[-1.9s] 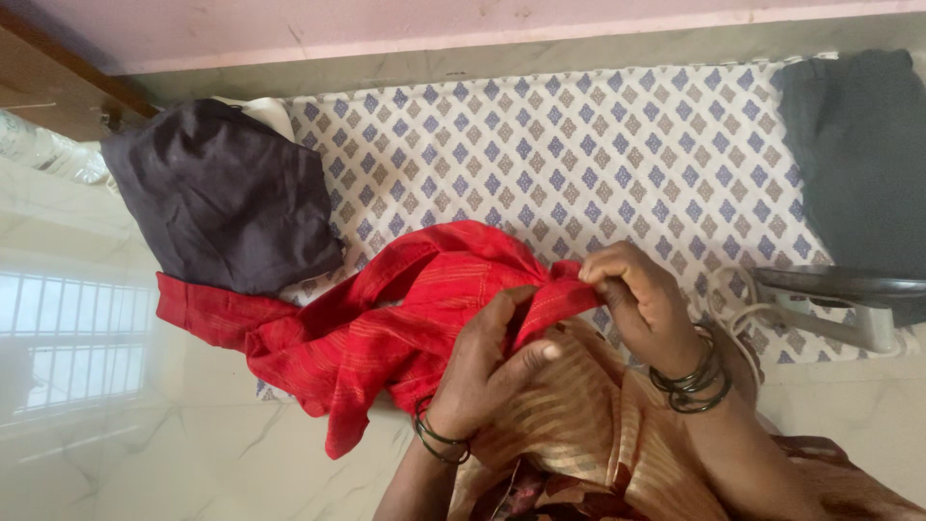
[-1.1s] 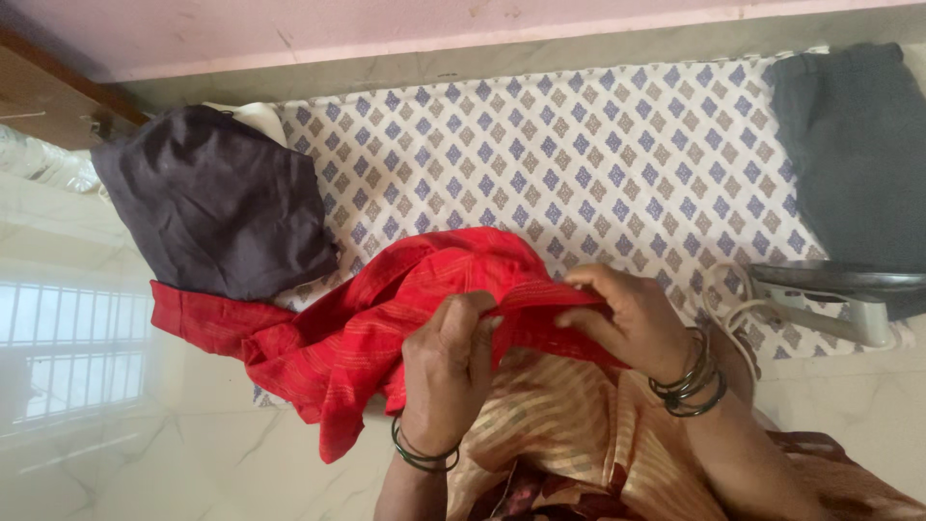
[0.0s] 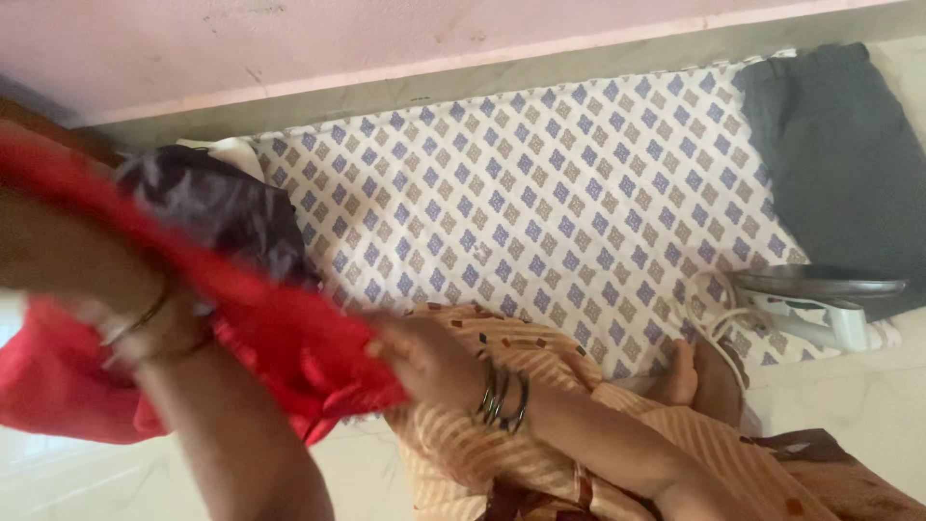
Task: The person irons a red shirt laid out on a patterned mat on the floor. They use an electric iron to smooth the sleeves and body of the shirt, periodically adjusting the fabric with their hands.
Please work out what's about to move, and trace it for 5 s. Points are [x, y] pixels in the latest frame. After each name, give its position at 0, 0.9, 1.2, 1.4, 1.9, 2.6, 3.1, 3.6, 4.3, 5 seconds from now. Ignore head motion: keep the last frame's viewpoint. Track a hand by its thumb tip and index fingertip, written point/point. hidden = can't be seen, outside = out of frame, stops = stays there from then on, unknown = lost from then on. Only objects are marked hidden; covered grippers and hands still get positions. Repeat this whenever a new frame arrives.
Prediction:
red striped shirt: [260, 330] [403, 256] [405, 253] [401, 254] [397, 249] [408, 241] [403, 242] [406, 240] [411, 251] [407, 242]
white electric iron: [816, 298] [816, 298] [816, 298] [816, 298] [816, 298] [816, 298] [787, 242] [585, 201] [545, 163] [553, 196]
left hand: [50, 98]/[52, 90] [554, 130]/[566, 115] [557, 174]/[549, 143] [560, 167]/[545, 129] [571, 192]/[562, 149] [555, 329]/[555, 295] [563, 327]/[565, 299] [567, 340]/[563, 298] [574, 349]/[567, 314] [583, 376]/[580, 334]
right hand: [377, 348]/[346, 315] [559, 274]/[559, 257] [562, 271]/[562, 255] [560, 275]/[562, 260] [571, 295]/[565, 268] [818, 369]/[866, 351] [779, 273]/[818, 255] [598, 199]/[604, 173] [550, 156]/[559, 127] [559, 187]/[577, 157]

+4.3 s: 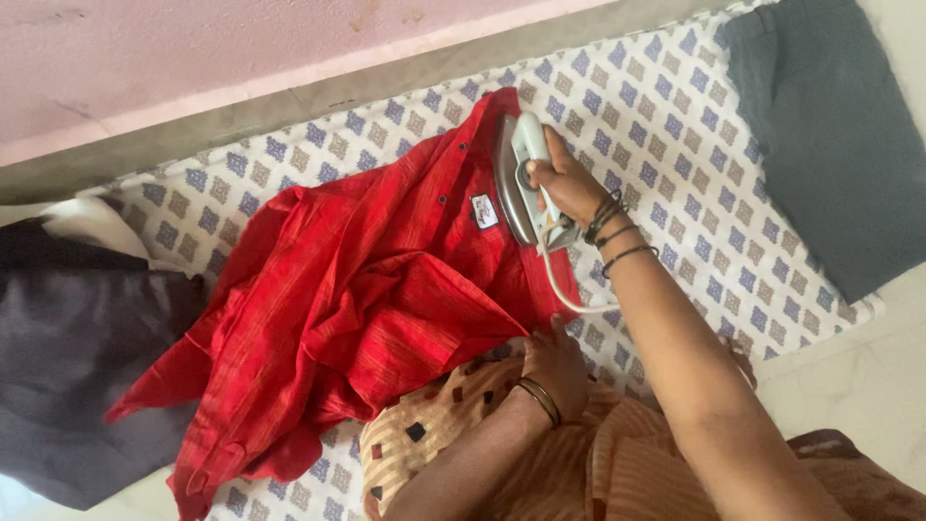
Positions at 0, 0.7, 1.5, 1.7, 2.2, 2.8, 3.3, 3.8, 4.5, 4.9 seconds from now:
white electric iron: [527, 181] [542, 218] [562, 274] [551, 266] [569, 308] [545, 235] [560, 299] [516, 216] [501, 150] [500, 169]
left hand: [577, 381]/[561, 339] [594, 414]/[579, 361] [602, 448]/[605, 426] [603, 470]/[606, 441] [627, 481]/[631, 434] [604, 471]/[617, 435] [621, 473]/[632, 431] [612, 469]/[625, 439] [620, 471]/[631, 449] [623, 472]/[632, 454]
right hand: [529, 168]/[533, 128] [544, 206]/[557, 164] [568, 273]/[582, 227] [556, 262]/[576, 211] [571, 311]/[593, 256] [545, 234]/[568, 178] [561, 305]/[579, 248] [517, 209]/[532, 156] [498, 140]/[516, 86] [499, 155]/[517, 104]

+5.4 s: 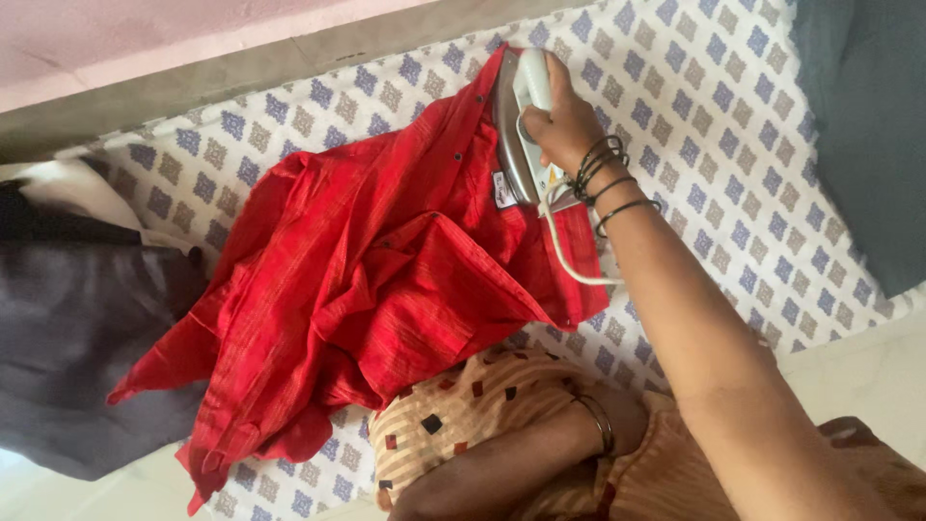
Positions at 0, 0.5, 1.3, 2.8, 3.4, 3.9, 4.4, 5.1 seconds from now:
red striped shirt: [376, 263] [376, 263] [376, 263] [362, 257] [365, 251] [366, 251] [362, 248] [355, 247]
white electric iron: [527, 127] [521, 122] [537, 103] [530, 136] [546, 172] [538, 132] [550, 160] [574, 237]
left hand: [626, 434]/[630, 420] [626, 427]/[627, 418] [626, 421]/[621, 418] [577, 316]/[560, 292] [573, 335]/[565, 324] [576, 343]/[564, 327] [577, 336]/[565, 323] [533, 299]/[524, 295]
right hand: [528, 115]/[549, 52] [522, 110]/[547, 46] [542, 87]/[567, 30] [543, 123]/[555, 56] [555, 166]/[567, 106] [541, 122]/[562, 56] [560, 149]/[578, 89] [575, 240]/[593, 186]

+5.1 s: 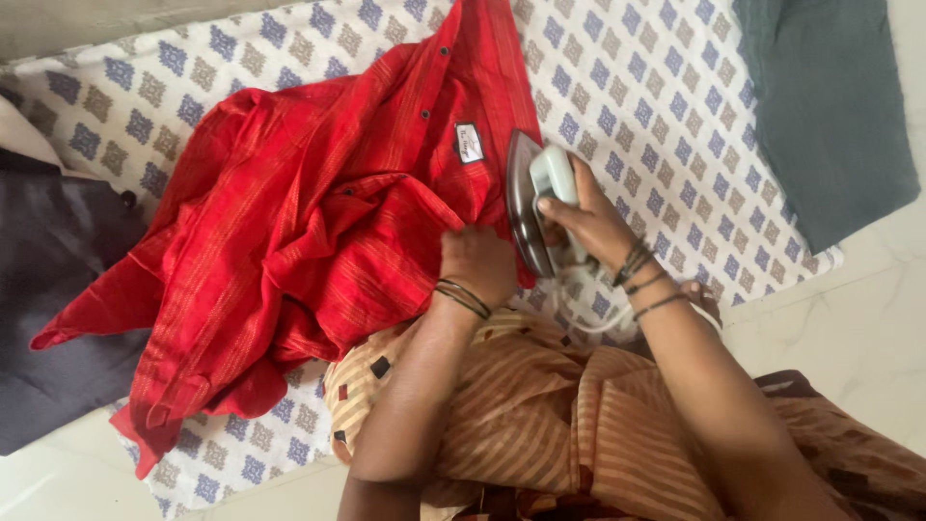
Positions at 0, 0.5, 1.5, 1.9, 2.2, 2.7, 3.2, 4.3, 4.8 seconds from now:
white electric iron: [541, 203] [542, 235] [541, 220] [542, 198] [553, 252] [533, 143] [550, 251] [550, 220] [543, 198]
left hand: [504, 265]/[496, 263] [527, 287]/[520, 284] [528, 290]/[520, 284] [521, 282]/[517, 284] [525, 281]/[518, 283] [511, 276]/[510, 277] stops
right hand: [541, 203]/[558, 154] [534, 238]/[557, 188] [533, 221]/[561, 169] [535, 195]/[564, 143] [550, 260]/[571, 209] [529, 134]/[556, 85] [548, 261]/[564, 208] [544, 224]/[567, 173] [535, 202]/[557, 148]

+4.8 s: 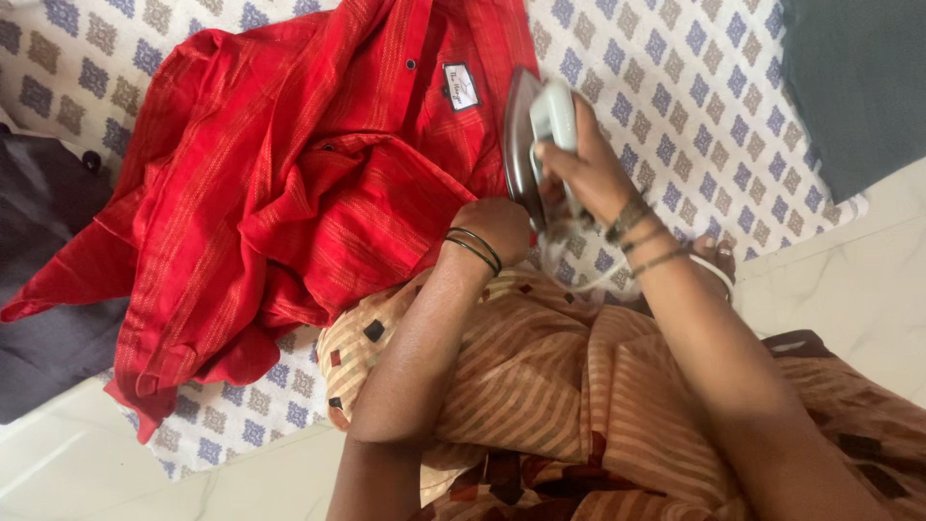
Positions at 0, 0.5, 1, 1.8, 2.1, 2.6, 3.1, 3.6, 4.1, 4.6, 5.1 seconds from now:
red striped shirt: [310, 177] [310, 178] [309, 186] [323, 181] [319, 180] [306, 187] [314, 190] [317, 180] [317, 184] [308, 188] [323, 199]
white electric iron: [541, 145] [530, 111] [547, 227] [504, 31] [523, 89] [550, 211] [535, 158] [499, 56] [548, 198] [530, 152] [491, 43]
left hand: [513, 234]/[507, 237] [511, 233]/[507, 236] [512, 231]/[507, 234] [521, 229]/[517, 231] [520, 227]/[516, 230] [515, 227]/[507, 231] [512, 233]/[508, 233] [514, 229]/[512, 227] [512, 231]/[508, 232] [531, 251]/[522, 236] [533, 228]/[519, 221]
right hand: [532, 149]/[555, 88] [525, 99]/[551, 39] [545, 238]/[566, 176] [501, 14]/outside [520, 77]/[539, 17] [546, 223]/[577, 163] [541, 174]/[560, 115] [493, 50]/outside [554, 222]/[577, 161] [540, 166]/[556, 99] [492, 33]/outside

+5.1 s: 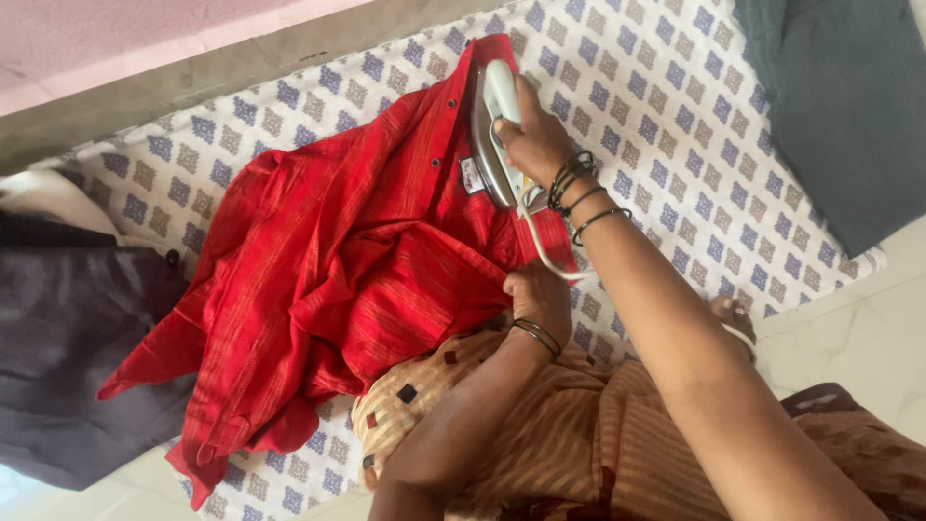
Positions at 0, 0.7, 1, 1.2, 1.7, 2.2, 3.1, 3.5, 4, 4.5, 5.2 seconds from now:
red striped shirt: [354, 268] [355, 264] [360, 258] [359, 259] [352, 249] [342, 236] [338, 251] stops
white electric iron: [498, 133] [516, 183] [505, 113] [503, 95] [515, 114] [493, 129] [492, 125] [492, 111] [489, 106] [483, 96] [491, 79]
left hand: [546, 288]/[534, 281] [559, 303]/[559, 300] [556, 291]/[552, 292] [554, 289]/[547, 288] [544, 288]/[540, 288] [432, 108]/[427, 94] [445, 103]/[442, 94] [414, 61]/[412, 14] [448, 53]/[445, 12] [513, 269]/[493, 214] [504, 245]/[488, 208]
right hand: [497, 126]/[518, 74] [521, 184]/[534, 131] [509, 100]/[524, 57] [501, 79]/[519, 37] [517, 106]/[534, 61] [497, 126]/[520, 79] [489, 107]/[515, 64] [492, 106]/[518, 64] [492, 105]/[515, 63] [485, 86]/[503, 43] [496, 69]/[515, 29]

